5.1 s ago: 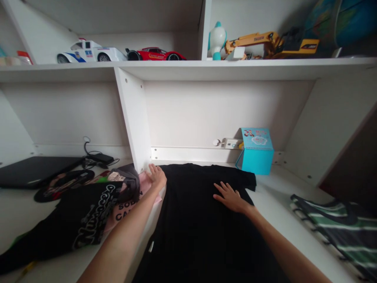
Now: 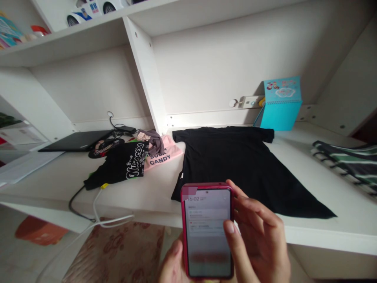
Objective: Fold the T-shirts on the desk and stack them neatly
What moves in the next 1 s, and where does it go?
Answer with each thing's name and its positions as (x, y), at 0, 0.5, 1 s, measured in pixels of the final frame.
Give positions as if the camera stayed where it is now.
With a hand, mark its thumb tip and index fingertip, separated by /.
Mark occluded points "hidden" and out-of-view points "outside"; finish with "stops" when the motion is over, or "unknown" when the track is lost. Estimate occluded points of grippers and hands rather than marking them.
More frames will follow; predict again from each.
right hand: (230, 222)/(239, 204) (243, 225)/(233, 202) (234, 232)/(230, 206)

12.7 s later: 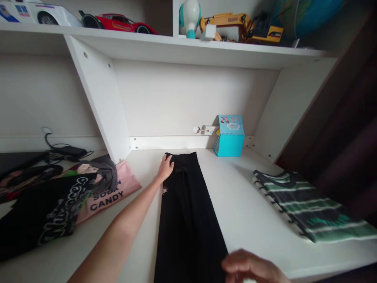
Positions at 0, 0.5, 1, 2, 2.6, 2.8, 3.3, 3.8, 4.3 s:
black T-shirt with colorful round print: (187, 216) (189, 219) (191, 219) (189, 181) (189, 203) (187, 195) (189, 197) (191, 197) (193, 198)
left hand: (174, 163)/(173, 156) outside/(191, 245) (166, 227)/(171, 218) (173, 157)/(175, 151) (169, 197)/(178, 193) (201, 231)/(208, 211) (186, 190)/(184, 178) (184, 183)/(180, 172) (187, 179)/(184, 170)

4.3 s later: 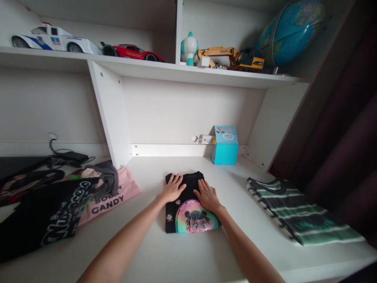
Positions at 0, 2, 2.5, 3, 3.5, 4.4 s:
black T-shirt with colorful round print: (190, 204) hidden (303, 216) stops
pink T-shirt with black lettering: (112, 197) (112, 197) (112, 197) (123, 179) (140, 151) (186, 210)
left hand: (185, 184)/(182, 176) (242, 225)/(239, 209) (123, 183)/(123, 187) unknown

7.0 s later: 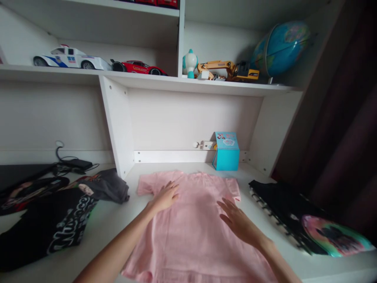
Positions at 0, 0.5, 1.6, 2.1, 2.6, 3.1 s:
pink T-shirt with black lettering: (196, 224) (195, 217) (191, 216) (190, 217) (197, 216) (196, 219)
left hand: (176, 196)/(179, 188) (173, 194)/(170, 183) unknown
right hand: (223, 214)/(219, 204) (230, 186)/(232, 185) (227, 177)/(233, 171) unknown

